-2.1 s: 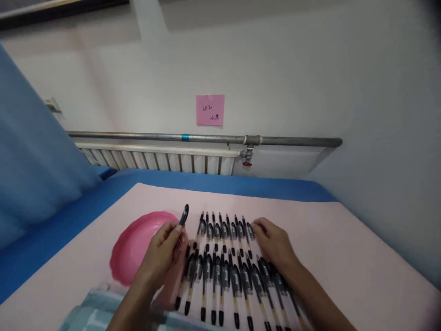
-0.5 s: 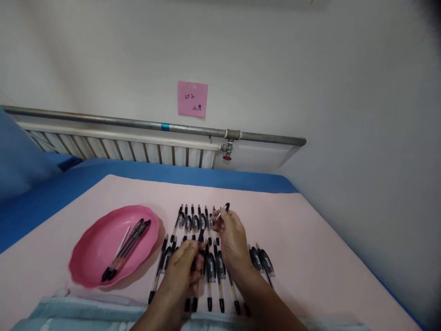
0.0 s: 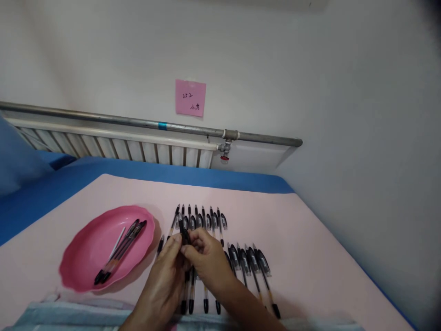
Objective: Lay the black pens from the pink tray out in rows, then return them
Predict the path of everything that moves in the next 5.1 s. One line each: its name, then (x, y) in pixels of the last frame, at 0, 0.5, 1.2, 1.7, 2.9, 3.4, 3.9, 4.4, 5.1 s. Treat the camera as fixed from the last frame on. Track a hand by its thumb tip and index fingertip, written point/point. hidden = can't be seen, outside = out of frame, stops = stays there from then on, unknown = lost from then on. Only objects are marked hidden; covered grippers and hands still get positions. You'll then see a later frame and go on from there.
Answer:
black pen: (185, 241) (233, 221) (228, 225) stops
black pen: hidden hidden hidden hidden hidden (146, 226) (170, 242) (201, 244) (198, 244)
clear and black pen cap: hidden hidden (236, 213) (232, 221) stops
clear and black pen cap: hidden hidden hidden hidden hidden (152, 211) (176, 217) (203, 225) (211, 223)
left hand: (186, 234)/(188, 233) (185, 236)/(195, 239) (186, 237)/(196, 242) (185, 238)/(195, 243) (129, 237)/(127, 241) (156, 223)/(153, 230) (176, 230)/(178, 231) (200, 250)/(197, 242) (200, 252)/(198, 245)
right hand: (183, 246)/(186, 246) (232, 217)/(233, 219) (233, 214)/(235, 221) (236, 219)/(234, 223) (237, 217)/(234, 222) (237, 217)/(234, 223) (219, 213)/(216, 220) (199, 230)/(190, 240) (203, 222)/(196, 232)

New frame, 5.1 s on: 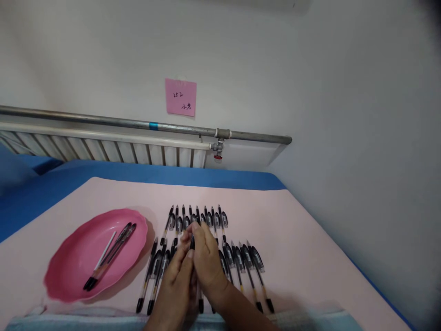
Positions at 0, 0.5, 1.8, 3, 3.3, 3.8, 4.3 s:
black pen: (192, 245) (178, 261) (231, 224) stops
clear and black pen cap: (204, 223) (209, 222) (233, 219) stops
left hand: (194, 252)/(192, 245) (185, 240)/(186, 243) (178, 243)/(188, 244) (179, 244)/(188, 247) (181, 243)/(186, 246) (123, 244)/(117, 246) (131, 224)/(132, 230)
right hand: (197, 222)/(190, 233) (208, 216)/(204, 221) (232, 222)/(232, 224) (237, 219)/(236, 223) (235, 215)/(234, 221) (234, 213)/(235, 221) (232, 209)/(231, 215)

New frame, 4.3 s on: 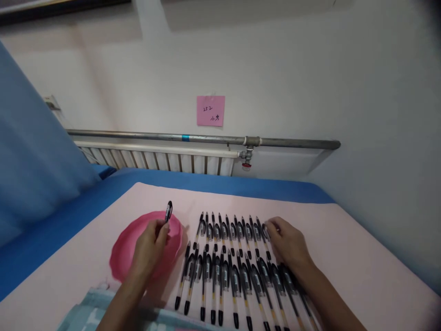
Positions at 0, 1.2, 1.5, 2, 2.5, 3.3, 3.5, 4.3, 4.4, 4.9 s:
black pen: (165, 225) (227, 257) (215, 276) (219, 256) (279, 237) (272, 239) stops
black pen: hidden (152, 252) (152, 252) (152, 252) (152, 252) (152, 252) (152, 252) (155, 240) (156, 241) (222, 270)
clear and black pen cap: (169, 211) (231, 226) (248, 230) hidden hidden (278, 233) (276, 235) stops
clear and black pen cap: hidden (164, 232) (164, 232) (164, 232) (164, 232) (164, 232) (164, 232) (162, 232) (162, 233) (229, 248)
right hand: (267, 221)/(265, 228) (231, 235)/(224, 244) (249, 224)/(242, 229) (223, 252)/(219, 253) (277, 235)/(280, 242) (279, 234)/(278, 233) (279, 233)/(279, 240) (281, 227)/(281, 234) (281, 226)/(281, 234) (264, 271)/(255, 278)

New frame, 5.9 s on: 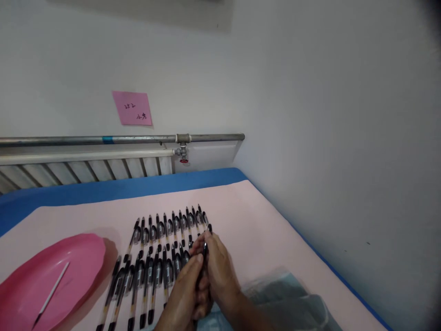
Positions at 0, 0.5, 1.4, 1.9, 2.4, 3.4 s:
black pen: (204, 259) (173, 261) (209, 217) stops
clear and black pen cap: (205, 248) (208, 233) (212, 215) (217, 213) (213, 217) (211, 215)
left hand: (204, 253)/(208, 260) (169, 244)/(177, 242) (178, 245)/(182, 251) (178, 245)/(182, 252) (179, 248)/(183, 253) (181, 250)/(185, 257)
right hand: (209, 230)/(200, 240) (176, 270)/(180, 280) (209, 217)/(211, 224) (212, 213)/(214, 221) (216, 217)/(215, 220) (213, 213)/(210, 214)

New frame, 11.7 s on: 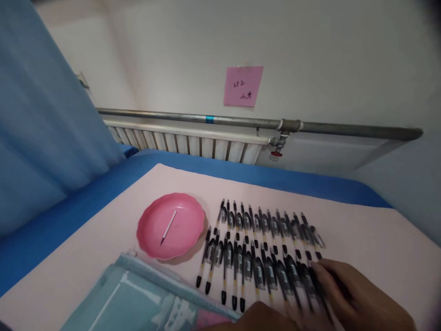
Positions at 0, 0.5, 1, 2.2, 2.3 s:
right hand: (314, 265)/(313, 265) (366, 274)/(358, 275) (359, 286)/(353, 293) (352, 283)/(328, 263) (353, 279)/(331, 260)

